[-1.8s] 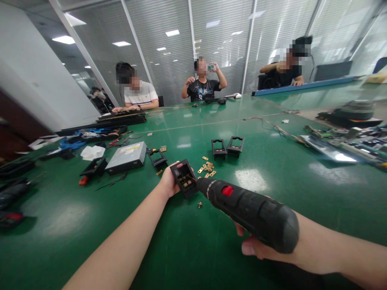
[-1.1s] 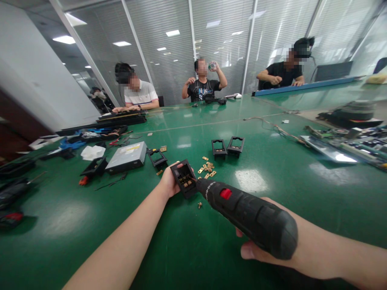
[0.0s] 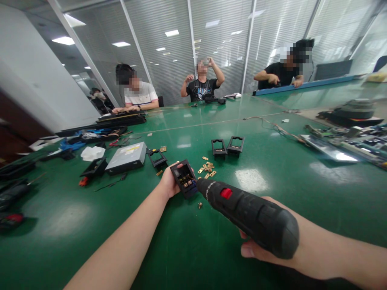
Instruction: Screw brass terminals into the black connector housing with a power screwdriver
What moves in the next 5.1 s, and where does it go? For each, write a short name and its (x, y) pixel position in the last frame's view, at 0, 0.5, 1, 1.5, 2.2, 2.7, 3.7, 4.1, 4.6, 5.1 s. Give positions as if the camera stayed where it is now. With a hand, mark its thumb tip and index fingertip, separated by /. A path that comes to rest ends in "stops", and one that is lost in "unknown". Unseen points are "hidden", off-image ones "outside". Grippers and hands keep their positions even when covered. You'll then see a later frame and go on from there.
black power screwdriver with red switch: (247, 214) (246, 215) (245, 214) (240, 214) (236, 214) stops
right hand: (243, 253)/(244, 234) (243, 254)/(241, 230) (245, 260)/(242, 235) (241, 257)/(237, 227) (241, 263)/(231, 229) (239, 259)/(226, 227) (239, 258)/(227, 227) (245, 259)/(236, 230) (241, 267)/(224, 225) (244, 266)/(235, 234)

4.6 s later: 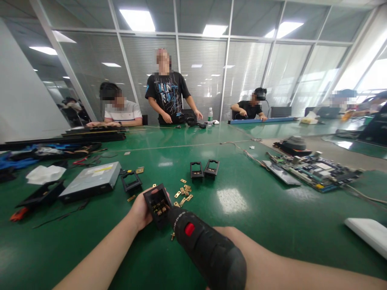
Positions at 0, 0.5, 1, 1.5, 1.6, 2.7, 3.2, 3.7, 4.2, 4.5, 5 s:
right hand: outside/(196, 260) outside/(206, 271) outside/(203, 268) outside/(211, 271) outside/(210, 270) outside/(201, 266) outside/(204, 259) outside/(204, 248) outside/(208, 269) outside/(208, 266) outside/(210, 275)

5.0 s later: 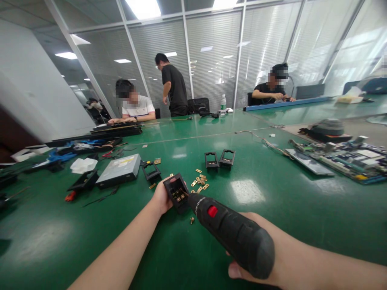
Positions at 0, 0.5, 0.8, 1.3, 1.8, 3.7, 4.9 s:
black power screwdriver with red switch: (231, 232) (231, 232) (232, 231) (230, 234) (234, 225) (246, 225) (223, 218)
left hand: (176, 179)/(183, 182) (177, 178)/(183, 181) (177, 179)/(183, 181) (176, 178)/(182, 181) (177, 179)/(182, 181) (176, 178)/(180, 181) (171, 172)/(180, 175)
right hand: (232, 284)/(231, 255) (234, 285)/(233, 257) (233, 285)/(233, 255) (235, 264)/(220, 222) (238, 258)/(221, 224) outside/(266, 283) (245, 274)/(227, 239)

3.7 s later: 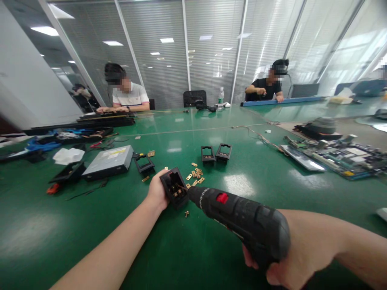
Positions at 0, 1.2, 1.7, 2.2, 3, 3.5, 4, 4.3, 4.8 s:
black connector housing with brass terminals: (175, 188) (167, 183) (168, 184) (172, 184) (171, 181) (172, 179) stops
black power screwdriver with red switch: (241, 218) (218, 212) (220, 211) (220, 210) (220, 207) (219, 202) (219, 204) (218, 204) (223, 206)
left hand: (170, 171)/(174, 175) (165, 165)/(174, 168) (155, 162)/(168, 169) (170, 166)/(172, 170) (170, 164)/(174, 166) (168, 163)/(174, 165) (169, 163)/(176, 166) stops
right hand: (284, 288)/(259, 274) (239, 267)/(222, 232) (232, 271)/(233, 251) unknown

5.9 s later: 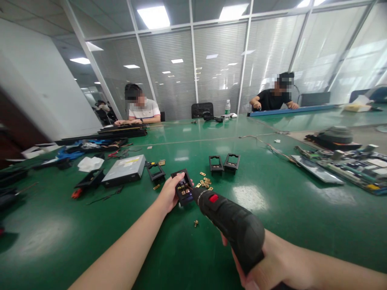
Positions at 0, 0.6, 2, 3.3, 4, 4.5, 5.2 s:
right hand: outside/(229, 261) outside/(222, 249) outside/(225, 253) outside/(227, 253) outside/(222, 245) outside/(224, 246) outside/(224, 247)

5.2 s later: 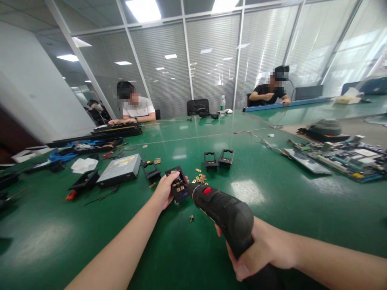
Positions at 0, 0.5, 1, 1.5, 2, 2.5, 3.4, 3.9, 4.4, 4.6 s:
right hand: (241, 281)/(218, 239) (243, 280)/(220, 240) (245, 283)/(219, 238) (244, 283)/(219, 238) (244, 283)/(220, 242) (245, 284)/(221, 242) (246, 285)/(214, 232) stops

